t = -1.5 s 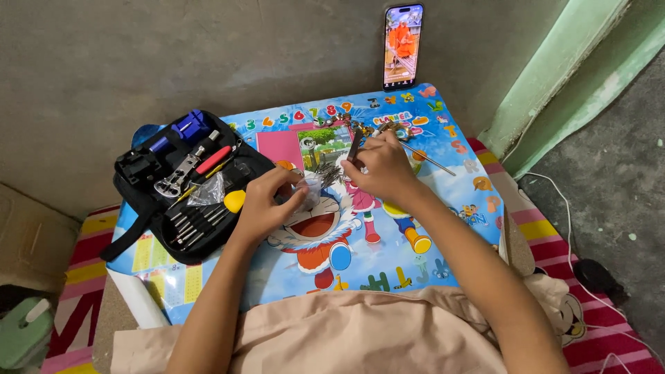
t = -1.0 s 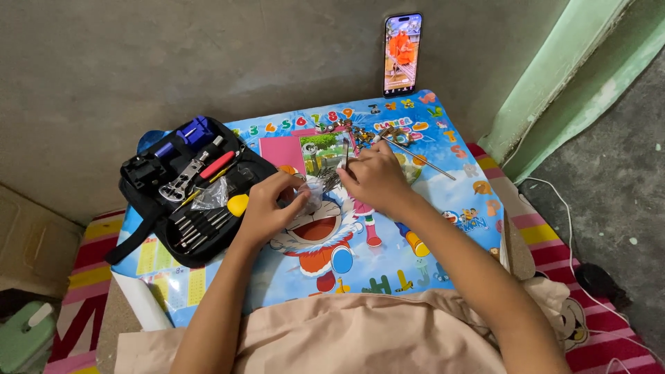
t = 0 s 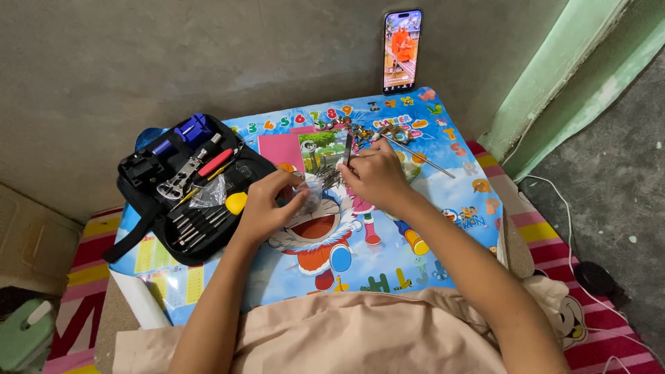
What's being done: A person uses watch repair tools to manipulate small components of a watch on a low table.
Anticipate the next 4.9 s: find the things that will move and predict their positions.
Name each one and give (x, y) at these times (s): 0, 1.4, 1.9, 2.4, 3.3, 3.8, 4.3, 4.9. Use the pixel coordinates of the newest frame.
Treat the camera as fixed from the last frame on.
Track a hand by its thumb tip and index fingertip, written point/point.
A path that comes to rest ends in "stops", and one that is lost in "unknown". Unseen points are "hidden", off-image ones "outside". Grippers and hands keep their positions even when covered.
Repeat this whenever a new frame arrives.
right hand: (340, 166)/(351, 173) (343, 162)/(356, 175) (342, 162)/(357, 175) (342, 162)/(358, 175) (340, 158)/(346, 182) (335, 165)/(341, 187) (345, 166)/(364, 178) (348, 162)/(361, 171)

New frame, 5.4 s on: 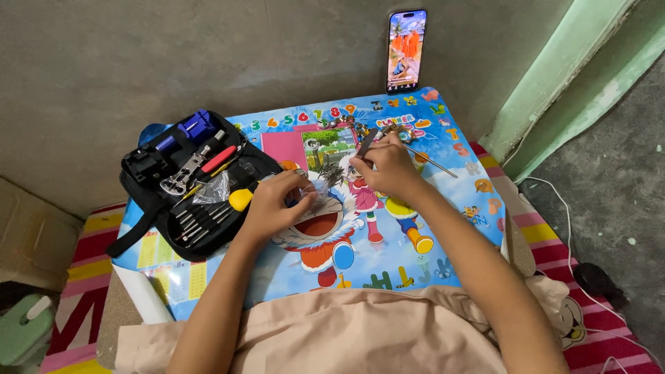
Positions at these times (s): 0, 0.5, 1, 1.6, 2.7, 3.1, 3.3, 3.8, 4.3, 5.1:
metal tweezers: (362, 152) (357, 153) (364, 143) (379, 130) (358, 149) (361, 148) (367, 147) (363, 157) (366, 158) (363, 150)
right hand: (352, 160)/(362, 167) (351, 163)/(362, 173) (353, 154)/(367, 168) (364, 133)/(366, 161) (341, 158)/(349, 185) (346, 158)/(352, 180) (354, 162)/(361, 176) (355, 169)/(374, 180) (357, 170)/(376, 181) (354, 158)/(359, 162)

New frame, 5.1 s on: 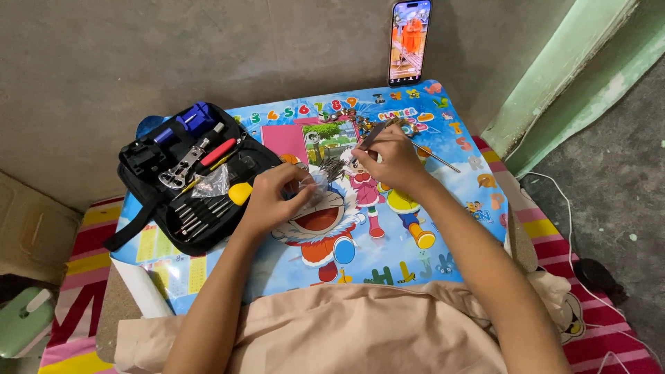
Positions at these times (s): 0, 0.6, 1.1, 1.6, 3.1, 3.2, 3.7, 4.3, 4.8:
metal tweezers: (365, 145) (365, 150) (362, 147) (350, 152) (359, 159) (360, 159) (345, 169) stops
right hand: (356, 153)/(360, 157) (352, 164)/(354, 165) (349, 157)/(357, 165) (342, 161)/(355, 175) (341, 158)/(352, 179) (340, 161)/(350, 181) (331, 167)/(346, 187) stops

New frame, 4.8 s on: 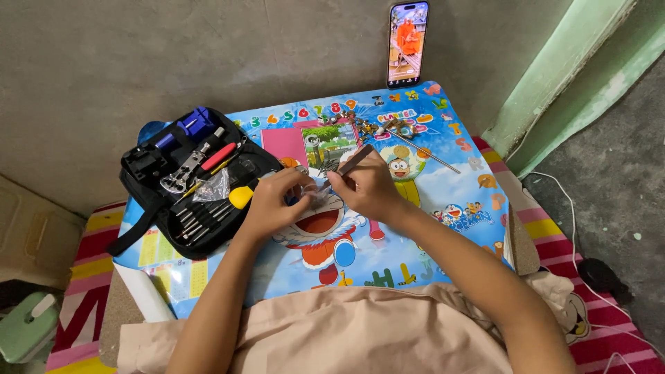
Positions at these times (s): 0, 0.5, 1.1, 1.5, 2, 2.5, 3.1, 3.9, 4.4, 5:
metal tweezers: (343, 170) (337, 176) (342, 168) (334, 175) (396, 80) (445, 53) (450, 44) (445, 55) (437, 58) (456, 66)
right hand: (329, 173)/(347, 192) (323, 176)/(345, 194) (329, 174)/(335, 183) (321, 182)/(317, 180) (382, 91)/(379, 99) (416, 70)/(438, 53) (426, 50)/(442, 57) (423, 69)/(438, 57) (431, 50)/(440, 58) (434, 54)/(443, 64)

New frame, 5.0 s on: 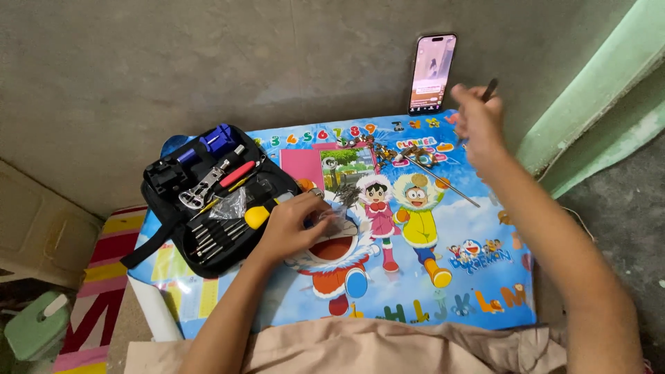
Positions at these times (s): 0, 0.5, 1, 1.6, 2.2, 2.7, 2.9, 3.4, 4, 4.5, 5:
metal tweezers: (481, 101) (404, 175) (377, 202) (390, 196) (367, 200) (361, 201) (359, 201) (376, 200) (385, 198) (377, 203) (376, 205)
small clear plastic bag: (332, 216) (332, 216) (330, 215) (332, 216) (332, 215) (329, 214) (331, 214) (334, 216) (339, 226) stops
left hand: (333, 217)/(331, 215) (333, 220)/(332, 214) (333, 220)/(331, 213) (331, 221)/(330, 213) (331, 217)/(329, 209) (330, 217)/(328, 209) (331, 217)/(328, 209) (332, 222)/(331, 214) (339, 226)/(338, 219) (337, 226)/(339, 220) (335, 228)/(335, 229)
right hand: (459, 87)/(468, 98) (388, 195)/(398, 179) (376, 213)/(373, 206) (377, 202)/(383, 195) (357, 205)/(361, 198) (352, 207)/(353, 195) (351, 208)/(349, 190) (365, 206)/(365, 181) (365, 206)/(365, 183) (360, 210)/(360, 201) (359, 213)/(358, 205)

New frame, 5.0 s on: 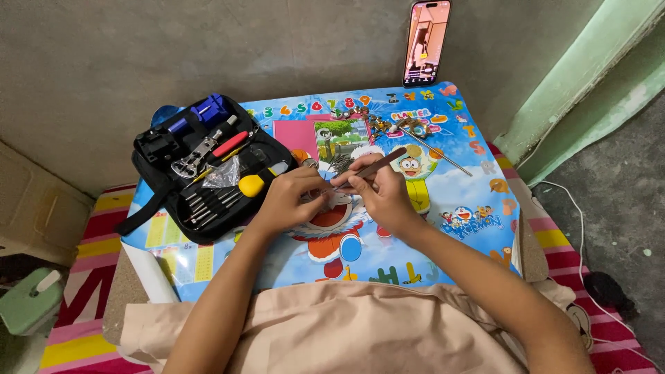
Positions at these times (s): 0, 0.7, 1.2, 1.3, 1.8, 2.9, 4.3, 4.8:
metal tweezers: (369, 169) (374, 168) (371, 170) (370, 170) (368, 173) (363, 175) (394, 153) (385, 167)
right hand: (352, 178)/(351, 170) (355, 176)/(356, 167) (353, 179)/(356, 170) (353, 180)/(355, 170) (352, 181)/(355, 172) (351, 182)/(350, 165) (377, 158)/(377, 148) (364, 175)/(365, 165)

